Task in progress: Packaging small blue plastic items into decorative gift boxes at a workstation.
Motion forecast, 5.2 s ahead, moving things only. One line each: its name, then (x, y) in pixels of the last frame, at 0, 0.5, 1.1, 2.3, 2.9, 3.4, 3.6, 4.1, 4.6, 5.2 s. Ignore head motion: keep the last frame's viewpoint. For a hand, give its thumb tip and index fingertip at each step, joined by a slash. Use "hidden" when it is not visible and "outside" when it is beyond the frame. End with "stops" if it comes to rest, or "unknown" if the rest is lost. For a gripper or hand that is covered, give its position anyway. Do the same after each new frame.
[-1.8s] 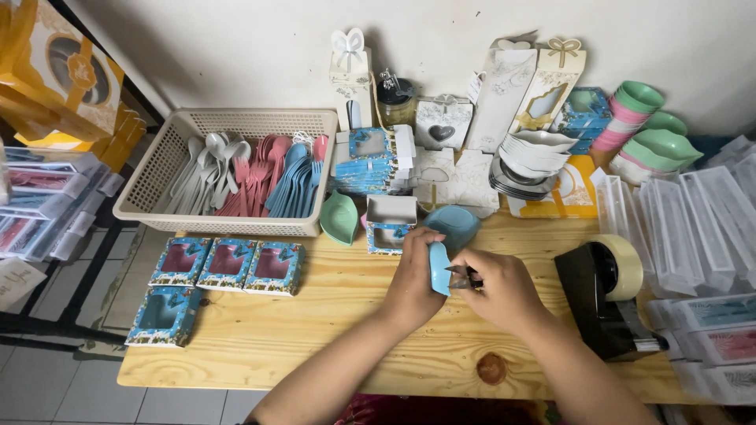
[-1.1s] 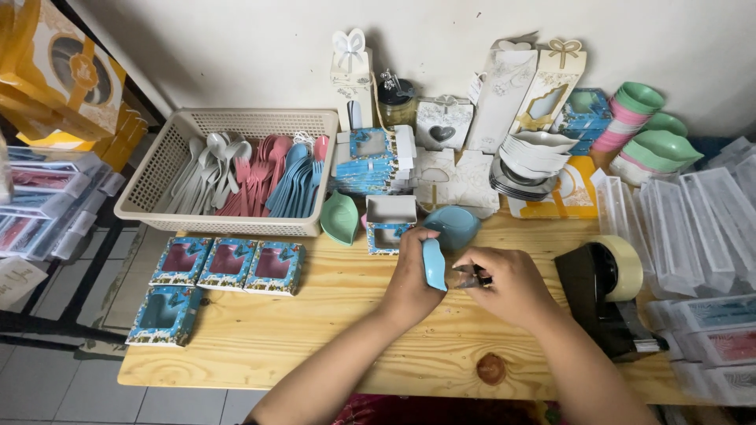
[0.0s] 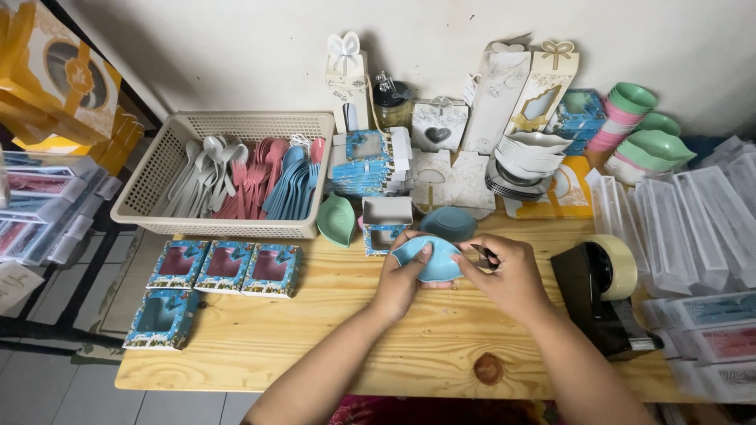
light blue leaf-shaped plastic dish: (431, 259) (438, 250) (445, 282) (430, 276) (432, 285) (428, 284) (433, 289) (434, 288) (444, 295) (440, 285)
small dark thread snips: (488, 256) (497, 249) (484, 265) (482, 243) (475, 254) (475, 259) (477, 256) (479, 252) (483, 230) (483, 259)
left hand: (429, 245)/(432, 236) (417, 239)/(429, 226) (455, 304)/(464, 257) (437, 262)/(445, 244) (449, 271)/(455, 248) (444, 269)/(450, 246) (448, 272)/(456, 254) (449, 273)/(457, 257) (458, 283)/(465, 269) (451, 268)/(457, 261)
right hand: (461, 259)/(458, 246) (470, 246)/(469, 240) (451, 268)/(451, 241) (473, 241)/(461, 226) (460, 250)/(457, 223) (459, 260)/(461, 223) (458, 256)/(462, 219) (469, 259)/(469, 225) (478, 230)/(475, 215) (456, 243)/(458, 244)

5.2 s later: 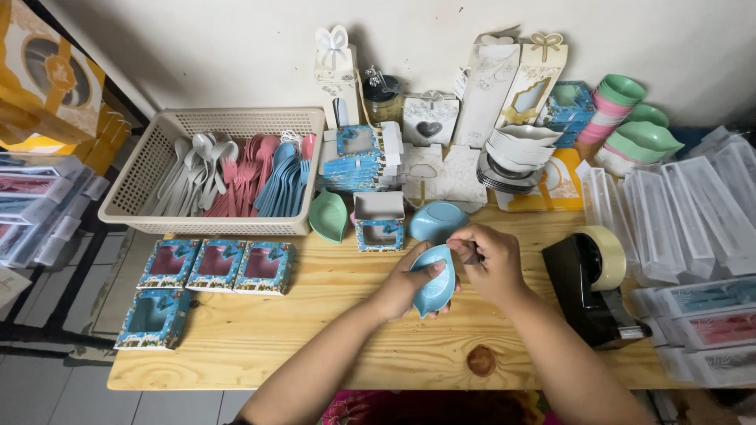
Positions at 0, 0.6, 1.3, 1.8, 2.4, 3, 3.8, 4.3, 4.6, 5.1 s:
light blue leaf-shaped plastic dish: (433, 280) (430, 279) (427, 273) (417, 267) (421, 270) (425, 273) (433, 279) (428, 277) (431, 277) (426, 271)
small dark thread snips: (475, 253) (473, 251) (475, 237) (460, 243) (474, 237) (472, 238) (475, 231) (475, 249) (474, 240) (472, 227)
left hand: (444, 263)/(449, 255) (441, 261)/(446, 254) (445, 257)/(447, 250) (431, 244)/(431, 242) (433, 248)/(436, 246) (435, 250)/(437, 251) (448, 257)/(448, 257) (447, 258)/(449, 256) (450, 258)/(453, 256) (429, 245)/(432, 246)
right hand: (448, 238)/(450, 238) (451, 238)/(444, 240) (458, 232)/(461, 241) (450, 243)/(452, 229) (457, 236)/(472, 218) (453, 236)/(475, 215) (464, 229)/(465, 215) (446, 247)/(447, 249) (458, 232)/(457, 240) (474, 226)/(457, 219)

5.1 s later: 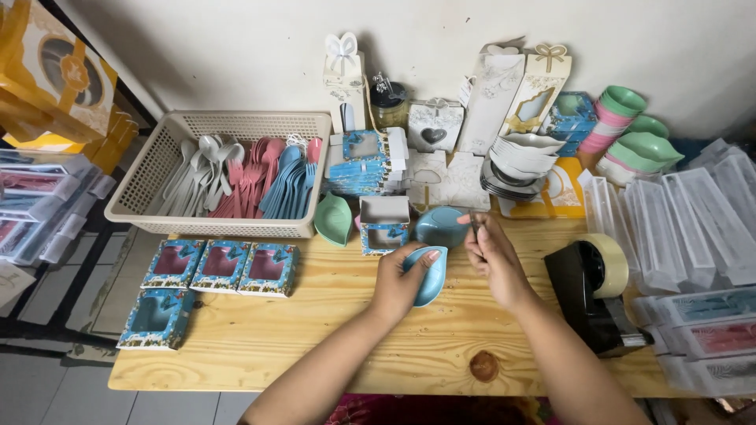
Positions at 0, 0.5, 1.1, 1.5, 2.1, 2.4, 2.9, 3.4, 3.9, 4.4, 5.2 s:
small dark thread snips: (476, 233) (462, 247) (470, 243) (472, 230) (458, 241) (451, 242) (457, 252) (456, 258) (456, 260) (457, 262) (460, 266)
left hand: (433, 250)/(436, 251) (441, 255)/(443, 254) (445, 255)/(447, 255) (440, 254)/(441, 254) (433, 249)/(435, 249) (432, 247)/(435, 247) (440, 256)/(443, 254) (440, 258)/(442, 255) (449, 265)/(452, 264) stops
right hand: (479, 232)/(461, 224) (450, 247)/(446, 229) (458, 242)/(465, 229) (483, 229)/(472, 235) (470, 229)/(458, 241) (461, 234)/(450, 241) (455, 250)/(441, 238) (458, 257)/(445, 247) (463, 256)/(444, 257) (464, 256)/(447, 253) (458, 271)/(446, 250)

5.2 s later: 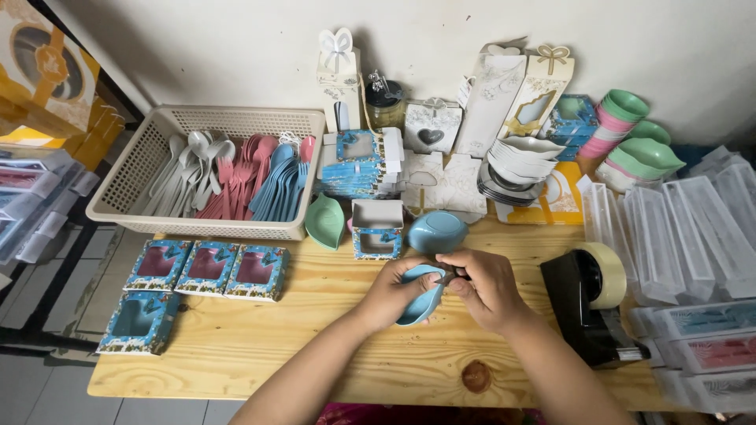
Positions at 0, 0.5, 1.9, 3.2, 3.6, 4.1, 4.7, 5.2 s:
light blue leaf-shaped plastic dish: (421, 294) (421, 296) (438, 292) (419, 278) (420, 278) (421, 278) (434, 281) (416, 265)
small dark thread snips: (454, 274) (448, 272) (479, 258) (443, 261) (443, 268) (455, 254) (477, 259) (458, 263)
left hand: (442, 276)/(445, 276) (441, 280)/(445, 281) (446, 294)/(451, 257) (431, 291)/(438, 259) (433, 291)/(441, 260) (436, 290)/(445, 258) (446, 297)/(453, 268) (435, 278)/(429, 249)
right hand: (452, 279)/(440, 256) (459, 267)/(442, 268) (445, 267)/(443, 253) (449, 261)/(432, 253) (439, 272)/(428, 249) (460, 255)/(436, 249) (452, 250)/(449, 257) (444, 267)/(451, 232)

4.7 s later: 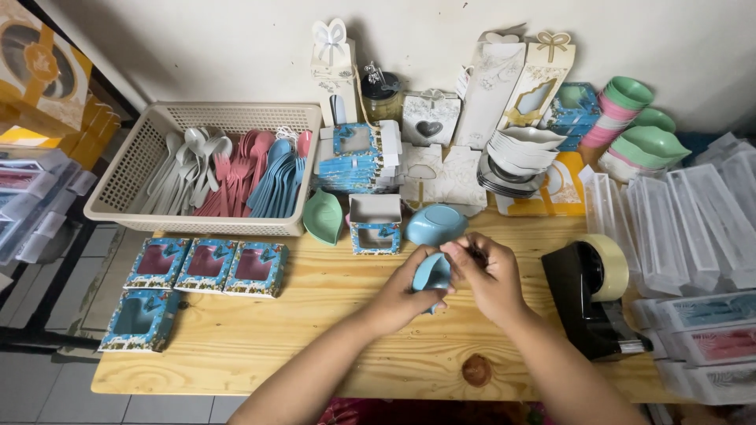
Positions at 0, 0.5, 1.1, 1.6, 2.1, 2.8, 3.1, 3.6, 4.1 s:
light blue leaf-shaped plastic dish: (432, 276) (414, 261) (426, 273) (413, 264) (416, 247) (396, 250) (398, 250) stops
small dark thread snips: (475, 254) (456, 258) (461, 247) (454, 259) (466, 260) (436, 270) (428, 276) stops
left hand: (444, 292)/(451, 263) (433, 273)/(427, 244) (433, 286)/(439, 250) (425, 279)/(431, 248) (410, 250)/(399, 225) (399, 238)/(386, 221) (403, 239)/(389, 223) (408, 243)/(400, 220) (406, 247)/(402, 229)
right hand: (450, 245)/(447, 252) (441, 263)/(448, 227) (446, 251)/(456, 222) (441, 266)/(447, 234) (448, 255)/(450, 254) (426, 271)/(426, 263) (413, 281)/(421, 268) (414, 281)/(423, 262) (412, 279)/(417, 264)

